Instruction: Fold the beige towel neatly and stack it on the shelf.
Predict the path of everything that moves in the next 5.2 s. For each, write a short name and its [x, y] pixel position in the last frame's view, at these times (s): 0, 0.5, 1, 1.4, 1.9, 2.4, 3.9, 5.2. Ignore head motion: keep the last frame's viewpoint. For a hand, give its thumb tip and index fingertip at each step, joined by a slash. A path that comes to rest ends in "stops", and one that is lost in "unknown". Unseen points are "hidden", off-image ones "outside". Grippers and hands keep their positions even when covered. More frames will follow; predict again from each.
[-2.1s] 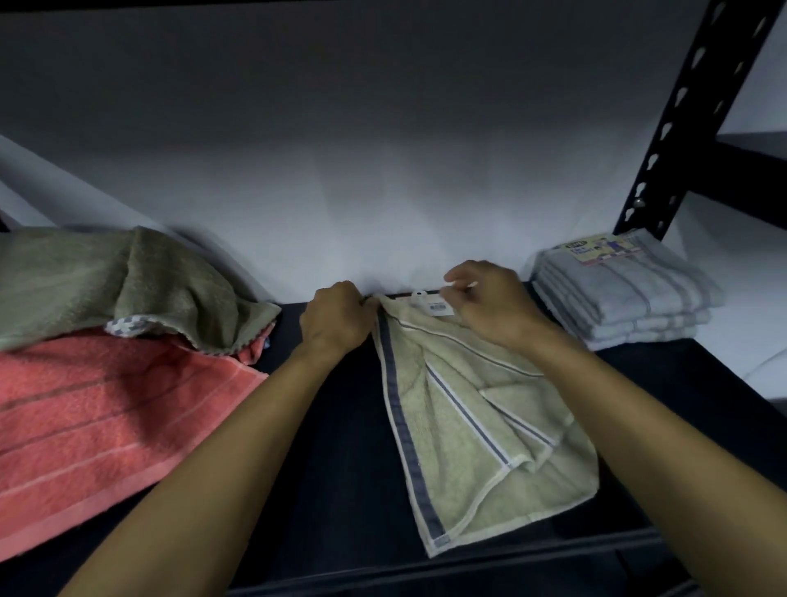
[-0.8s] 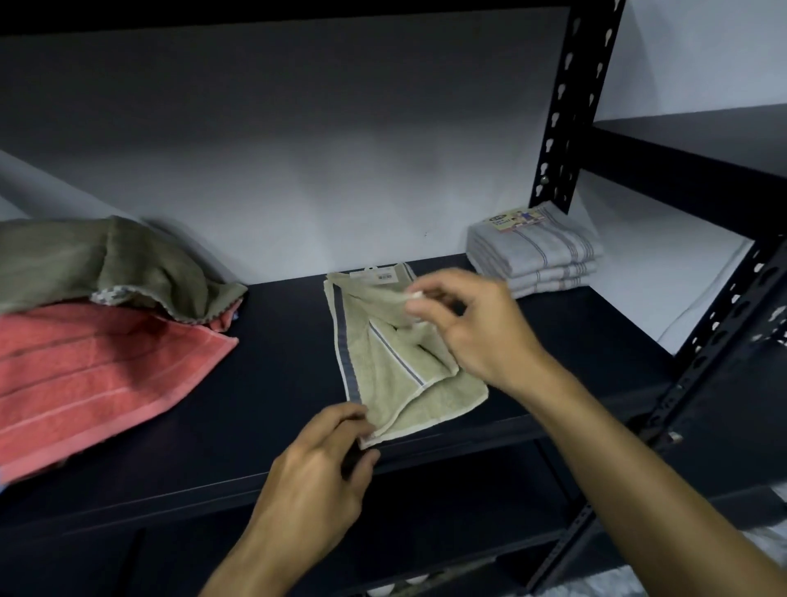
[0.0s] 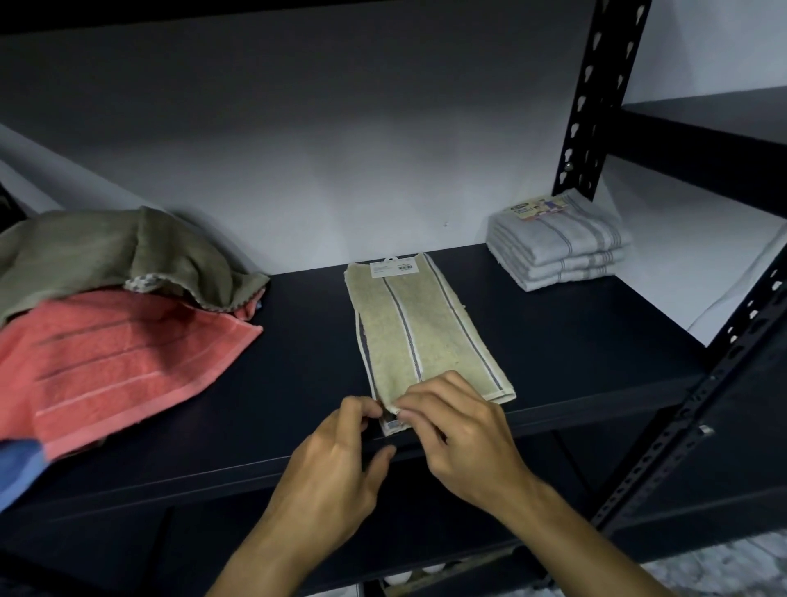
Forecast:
left hand: [398, 451]/[382, 412] [399, 451]/[375, 391] [481, 409]/[471, 370] [475, 343]/[468, 342] [485, 343]/[472, 341] [431, 272]/[416, 277] [431, 353]/[427, 335] [369, 329]/[361, 343]
right hand: [406, 406]/[397, 400] [404, 422]/[388, 414] [488, 401]/[485, 380] [490, 378]/[498, 367] [483, 425]/[491, 405] [478, 407]/[483, 404] [504, 403]/[509, 374] [489, 401]/[460, 375]

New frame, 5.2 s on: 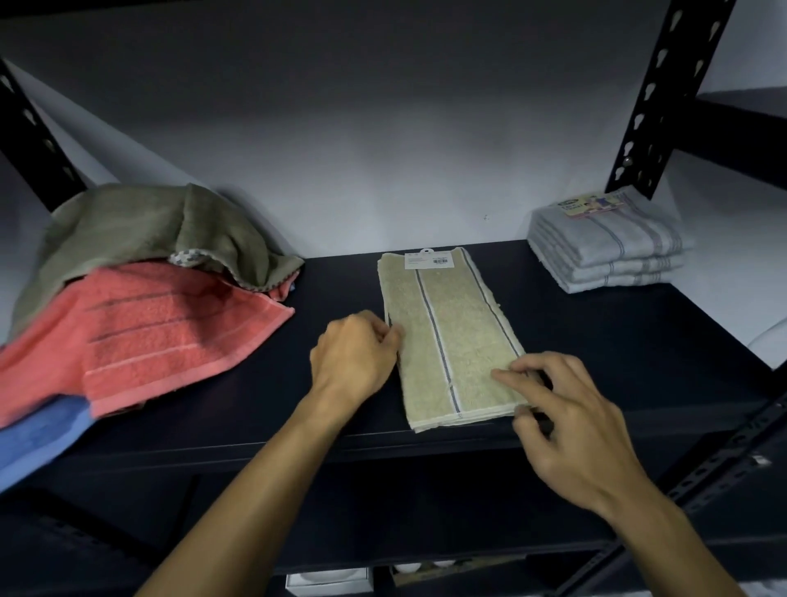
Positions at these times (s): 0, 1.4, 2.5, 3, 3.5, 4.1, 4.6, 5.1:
beige striped face towel: [449, 335] [447, 340] [442, 294] [442, 303] [454, 239] [442, 333] [439, 338] [432, 339]
left hand: [399, 320]/[390, 333] [418, 448]/[437, 396] [408, 250]/[394, 259] [415, 274]/[406, 276] [398, 248]/[395, 228] [352, 359]/[388, 346] [421, 322]/[420, 287] [412, 312]/[424, 285]
right hand: [521, 406]/[491, 375] [501, 458]/[483, 380] [471, 259]/[480, 262] [459, 272]/[482, 277] [496, 241]/[497, 215] [538, 358]/[492, 354] [449, 318]/[450, 287] [443, 313]/[445, 288]

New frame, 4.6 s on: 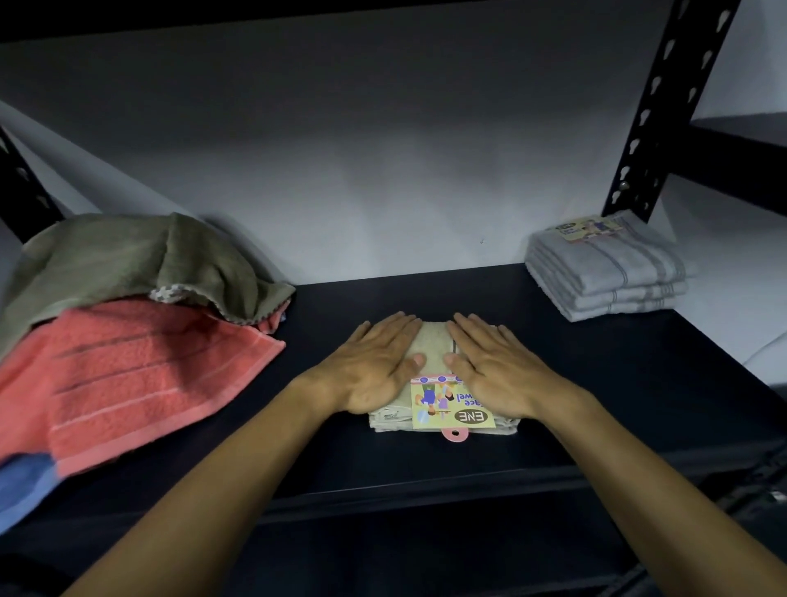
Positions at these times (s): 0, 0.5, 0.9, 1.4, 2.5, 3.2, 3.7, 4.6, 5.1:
beige striped face towel: [439, 373] [433, 376] [437, 375] [454, 378] [586, 376] [668, 368] [682, 361] [715, 358] [715, 358]
left hand: [420, 357]/[418, 318] [411, 347]/[422, 316] [393, 379]/[383, 345] [368, 365]/[413, 325] [588, 437]/[574, 363] [686, 425]/[650, 353] [697, 412]/[657, 344] [516, 357]/[501, 314] [136, 288]/[120, 272]
right hand: [450, 352]/[449, 318] [445, 350]/[445, 321] [431, 427]/[432, 396] [411, 448]/[407, 405] [656, 462]/[614, 384] [734, 418]/[704, 381] [742, 401]/[704, 346] [613, 370]/[559, 308] [178, 298]/[177, 244]

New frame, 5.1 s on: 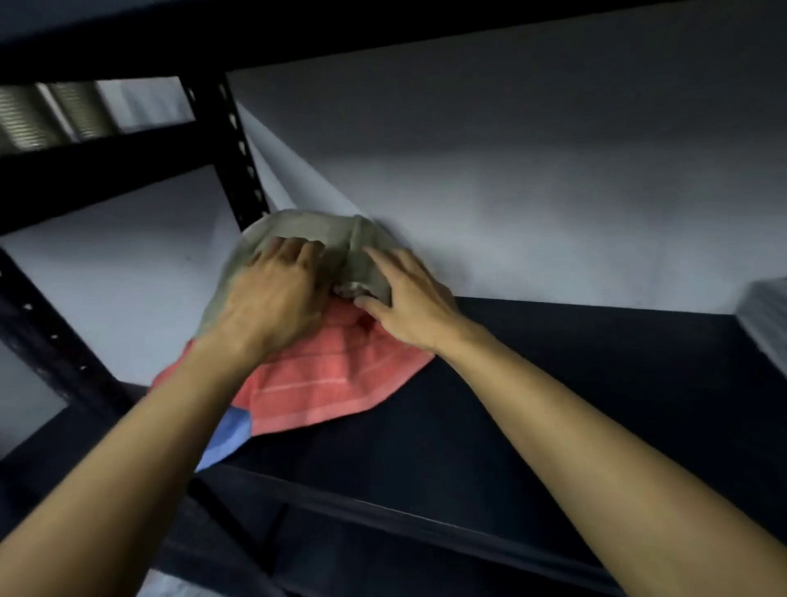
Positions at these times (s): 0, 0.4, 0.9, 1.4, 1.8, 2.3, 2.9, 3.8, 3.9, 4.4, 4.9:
beige striped face towel: [322, 246] [357, 253] [493, 284] [610, 395] [714, 321] [659, 340] [700, 314] [623, 433] [649, 440] [647, 440] [626, 436]
left hand: [333, 283]/[318, 266] [359, 275]/[345, 223] [483, 193]/[483, 200] [626, 306]/[625, 302] [690, 222]/[630, 188] [669, 194]/[671, 207] [651, 164]/[660, 176] [565, 323]/[549, 307] [600, 369]/[602, 367] [624, 568]/[614, 542] [566, 558]/[589, 563]
right hand: [359, 296]/[364, 246] [391, 210]/[374, 209] [539, 174]/[551, 188] [701, 272]/[725, 252] [780, 91]/[771, 54] [750, 233]/[736, 234] outside [661, 382]/[662, 356] [648, 487]/[633, 431] [724, 436]/[728, 443] [738, 528]/[672, 452]

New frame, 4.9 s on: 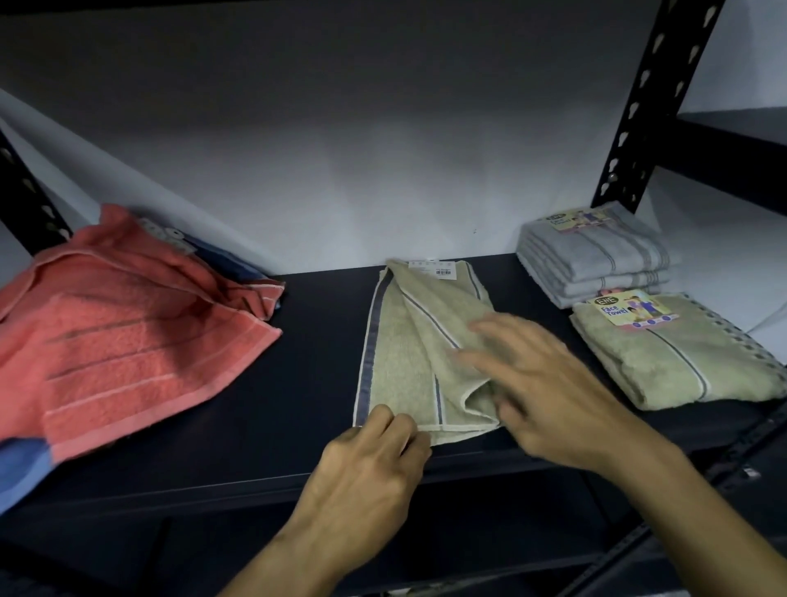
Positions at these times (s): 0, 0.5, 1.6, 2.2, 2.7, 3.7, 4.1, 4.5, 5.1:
beige striped face towel: [428, 354] [479, 344] [471, 345] [474, 341] [477, 344] [475, 348] [483, 345] [479, 345] [459, 343]
left hand: [398, 466]/[413, 462] [392, 473]/[398, 477] [427, 442]/[438, 407] [403, 408]/[410, 376] [409, 411]/[404, 359] [389, 376]/[391, 345] [402, 326]/[411, 302] [402, 314]/[401, 285] [403, 294]/[397, 257]
right hand: [502, 398]/[458, 357] [575, 273]/[561, 252] [545, 288]/[526, 277] [432, 429]/[431, 420] [436, 438]/[416, 417] [442, 455]/[417, 437] [402, 443]/[396, 406] [408, 454]/[396, 414] [489, 374]/[476, 348]

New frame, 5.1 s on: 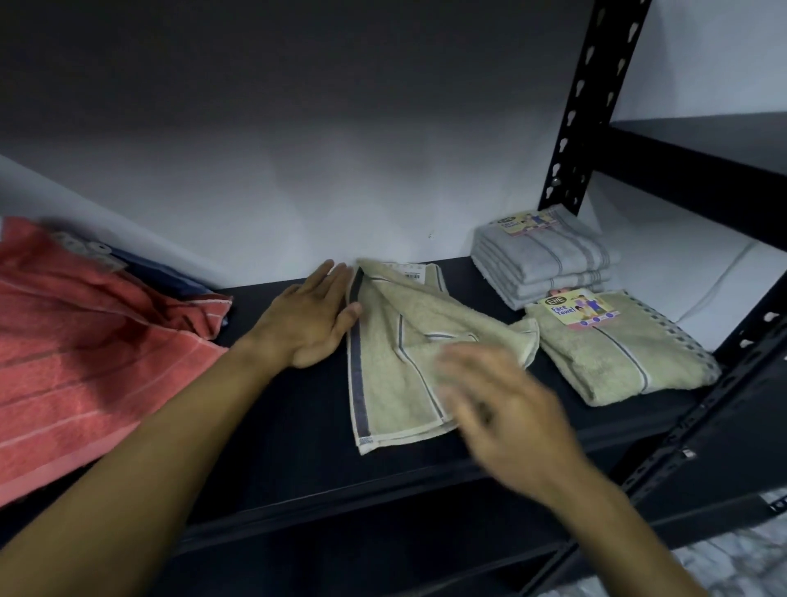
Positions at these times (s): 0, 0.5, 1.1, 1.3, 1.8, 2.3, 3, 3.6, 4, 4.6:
beige striped face towel: [418, 351] [427, 352] [426, 356] [401, 351] [411, 353] [406, 358] stops
left hand: [358, 305]/[350, 266] [395, 474]/[390, 461] [350, 493]/[385, 461] [361, 476]/[381, 448] [357, 476]/[371, 448] [329, 477]/[345, 460] [466, 418]/[459, 398] [477, 397]/[461, 387] [428, 300]/[412, 298] [430, 287]/[418, 276]
right hand: [447, 385]/[433, 358] [537, 333]/[522, 325] [470, 294]/[459, 286] [399, 357]/[389, 347] [366, 420]/[358, 415] [366, 446]/[351, 436] [480, 420]/[481, 414] [479, 455]/[486, 439] [473, 445]/[482, 456] [486, 427]/[483, 429]

